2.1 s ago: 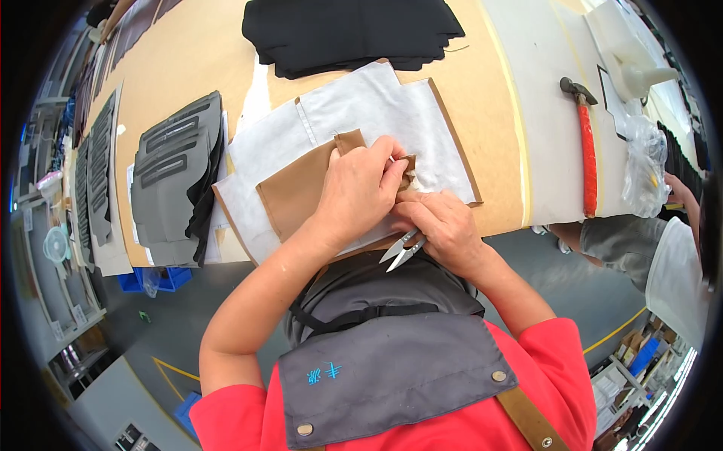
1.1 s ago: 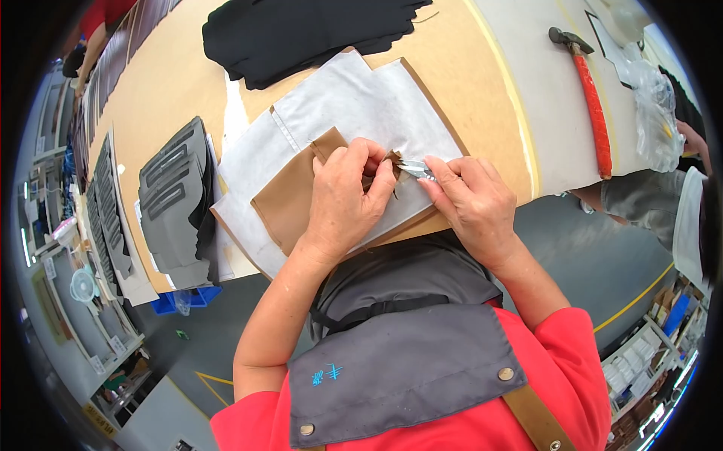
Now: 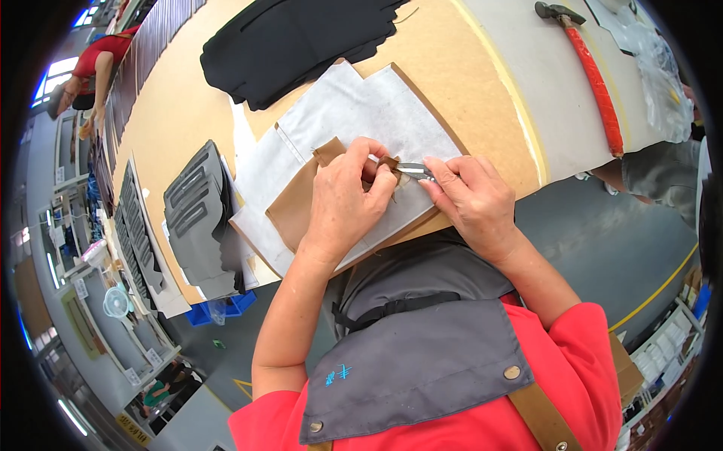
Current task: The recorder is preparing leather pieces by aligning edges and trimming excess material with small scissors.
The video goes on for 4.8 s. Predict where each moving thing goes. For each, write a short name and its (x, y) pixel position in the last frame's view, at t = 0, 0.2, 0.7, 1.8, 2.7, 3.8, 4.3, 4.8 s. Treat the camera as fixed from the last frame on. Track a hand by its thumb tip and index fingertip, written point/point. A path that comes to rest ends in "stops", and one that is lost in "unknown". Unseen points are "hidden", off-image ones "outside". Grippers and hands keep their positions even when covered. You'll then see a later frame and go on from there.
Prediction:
small metal scissors: (417, 171) (416, 170) (414, 170) (418, 171) (424, 224) (445, 220) (474, 172) (508, 150)
small brown leather scrap: (390, 163) (402, 164) (409, 158) hidden hidden (303, 109) (241, 120) outside
brown rectangular leather piece: (297, 201) (296, 201) (296, 199) (297, 199) (297, 201) (347, 206) (336, 190) (336, 190)
left hand: (386, 170)/(379, 165) (391, 168)/(387, 160) (389, 164)/(378, 169) (391, 164)/(387, 161) (395, 163)/(388, 158) (319, 127)/(331, 118) (257, 129)/(259, 116) (419, 23)/(417, 25)
right hand: (432, 183)/(429, 159) (429, 184)/(428, 159) (430, 183)/(427, 158) (432, 184)/(434, 166) (420, 203)/(410, 178) (429, 199)/(419, 178) (455, 154)/(441, 136) (527, 102)/(518, 96)

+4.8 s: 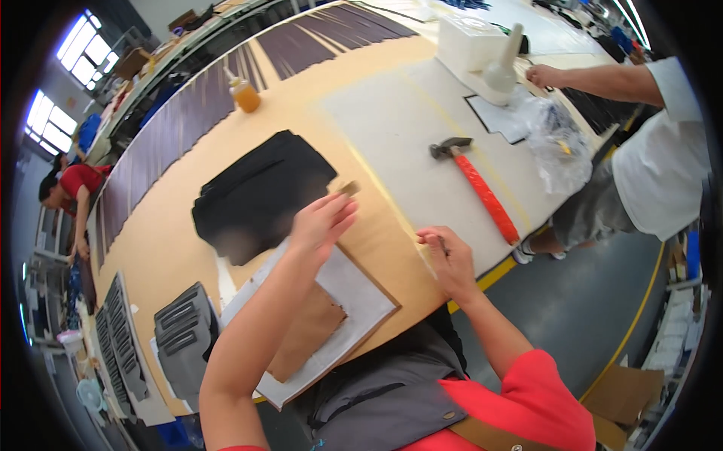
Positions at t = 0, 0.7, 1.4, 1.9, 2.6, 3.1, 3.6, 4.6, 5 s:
small metal scissors: (410, 280) (440, 248) (384, 103) (384, 99) (405, 91) (455, 72) (387, 91) (361, 149) (361, 146)
small brown leather scrap: (350, 188) (420, 78) stops
left hand: (341, 195)/(342, 193) (398, 274)/(407, 263) (447, 371)/(462, 359) (441, 365)/(455, 353) (446, 369)/(459, 355) (440, 366)/(453, 351) (444, 371)/(457, 356) outside (389, 443)/outside
right hand: (425, 237)/(420, 232) (425, 241)/(419, 240) (375, 115)/(383, 113) (380, 114)/(387, 109) (390, 105)/(397, 105) (441, 76)/(443, 78) (378, 94)/(380, 97) (362, 150)/(361, 146) (363, 151)/(365, 140)

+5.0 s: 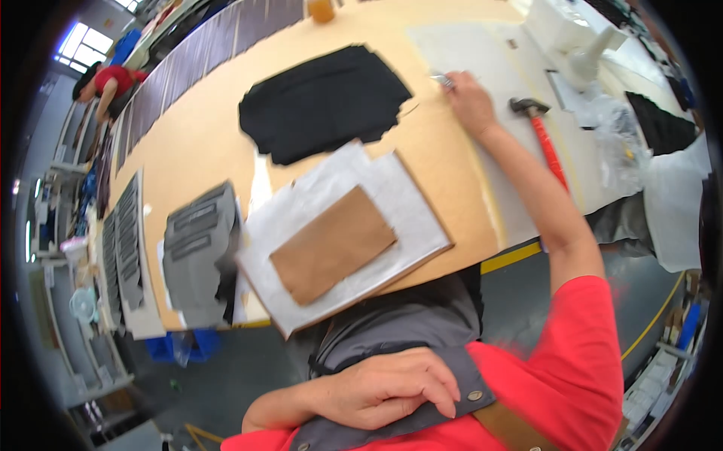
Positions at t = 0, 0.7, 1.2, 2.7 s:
small metal scissors: (443, 80) (506, 58) (507, 53) (462, 31)
left hand: (421, 399)/(445, 414) (398, 287)/(427, 285) (426, 271)/(457, 265) (291, 327)/(296, 319)
right hand: (442, 86)/(446, 77) (503, 63)/(514, 63) (506, 57)/(513, 50) (396, 181)/(392, 167)

